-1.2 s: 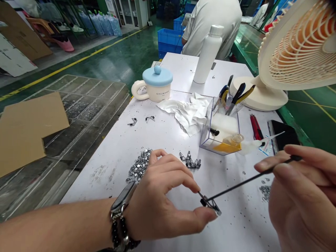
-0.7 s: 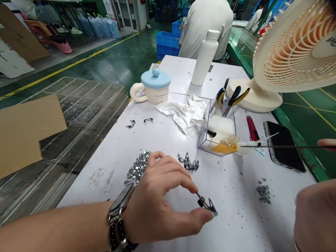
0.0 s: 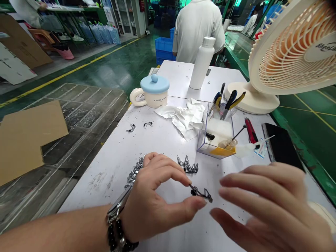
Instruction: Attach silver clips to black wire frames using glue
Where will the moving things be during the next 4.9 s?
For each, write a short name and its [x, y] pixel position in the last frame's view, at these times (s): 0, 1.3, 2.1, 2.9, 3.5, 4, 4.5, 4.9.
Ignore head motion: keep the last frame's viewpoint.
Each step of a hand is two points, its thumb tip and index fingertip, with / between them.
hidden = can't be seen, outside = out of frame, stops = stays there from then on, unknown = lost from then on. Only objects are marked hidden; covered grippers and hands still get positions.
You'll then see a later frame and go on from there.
black wire frame: [201, 194] [205, 201] [204, 202] [209, 198] [204, 193] [207, 200] [205, 205] [202, 194]
left hand: [204, 200]/[192, 189] [193, 198]/[204, 198] [194, 197]/[204, 200] [204, 205]/[202, 184] [197, 195]/[200, 180] [200, 201]/[202, 191] [203, 208]/[203, 197] [201, 197]/[201, 187]
right hand: [221, 200]/[225, 188] [216, 203]/[219, 210] [216, 204]/[217, 209] [220, 214]/[218, 207] [214, 202]/[219, 213] [279, 181]/[278, 183] [274, 179]/[274, 178] [240, 203]/[225, 200]

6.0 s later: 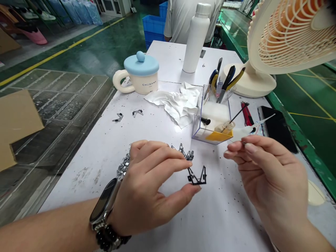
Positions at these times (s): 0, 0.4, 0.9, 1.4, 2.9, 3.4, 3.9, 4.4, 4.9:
black wire frame: [197, 177] [196, 177] [196, 181] [198, 184] [198, 185] [199, 183] [200, 189] [200, 195] [200, 194]
small silver clip: [244, 145] [244, 160] [210, 180] [206, 179] [205, 182] [208, 182] [206, 192] hidden hidden
left hand: [196, 181]/[192, 169] [196, 179]/[191, 169] [190, 182]/[189, 173] [192, 184]/[192, 174] [193, 182]/[193, 179] [194, 185]/[190, 175] [195, 192]/[205, 188] [203, 195]/[202, 192] [203, 194]/[199, 189]
right hand: [244, 145]/[246, 139] [242, 163]/[248, 156] [217, 181]/[214, 179] [213, 178]/[209, 177] [208, 183]/[211, 187] [209, 192]/[209, 161] [209, 189]/[209, 181] [206, 190]/[201, 186] [208, 190]/[200, 185]

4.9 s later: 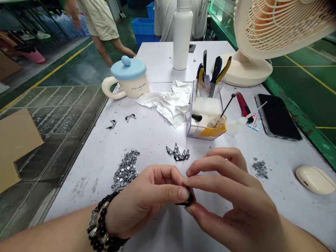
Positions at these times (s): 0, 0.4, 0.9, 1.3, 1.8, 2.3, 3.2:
black wire frame: [188, 197] [190, 195] [190, 195] [190, 198] [190, 202] [190, 204] [191, 207]
left hand: [192, 196]/[187, 191] [188, 194]/[182, 190] [190, 196]/[186, 192] [191, 201]/[187, 196] [190, 204]/[183, 196] [192, 211]/[184, 213] [189, 214]/[192, 216]
right hand: [198, 191]/[187, 188] [199, 195]/[185, 183] [194, 198]/[188, 191] [199, 202]/[193, 198] [201, 203]/[190, 199] [199, 217]/[190, 204] [201, 214]/[191, 212]

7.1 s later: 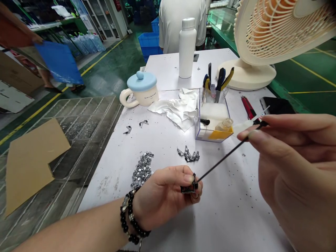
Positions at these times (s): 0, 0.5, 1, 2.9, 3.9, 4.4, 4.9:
black wire frame: [190, 185] [190, 185] [199, 187] hidden hidden hidden hidden
black wire frame: [143, 123] [143, 123] [143, 123] [142, 122] [177, 148] [190, 171] [201, 176]
thin black applicator rod: [231, 152] [235, 133] [239, 117] stops
translucent glue bottle with long nozzle: [242, 128] [242, 128] [242, 128] [242, 128] [242, 128] [264, 117] outside
left hand: [194, 180]/[187, 185] [194, 181]/[189, 183] [200, 188]/[197, 186] [141, 124]/[140, 117] [172, 149]/[174, 149] [187, 166]/[193, 164] [199, 187]/[197, 168]

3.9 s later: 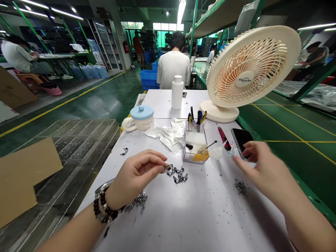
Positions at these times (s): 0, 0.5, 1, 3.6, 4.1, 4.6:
black wire frame: [168, 167] [175, 184] [182, 186] [186, 193] [186, 192] [187, 196]
translucent glue bottle with long nozzle: [217, 153] [227, 146] [252, 160] hidden hidden [235, 145]
left hand: [164, 168]/[165, 168] [174, 181]/[179, 179] [182, 197]/[181, 182] [186, 201]/[184, 187] [186, 202]/[183, 187] [184, 202]/[186, 188]
right hand: [230, 159]/[238, 149] [224, 148]/[233, 150] [272, 162]/[255, 154] unknown

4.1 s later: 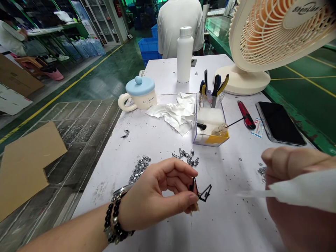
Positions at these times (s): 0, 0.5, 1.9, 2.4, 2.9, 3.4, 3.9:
black wire frame: [201, 192] [202, 196] hidden hidden hidden [205, 222] [194, 181]
translucent glue bottle with long nozzle: hidden [270, 122] [236, 136] stops
small silver clip: hidden hidden hidden hidden hidden [201, 171] [208, 177]

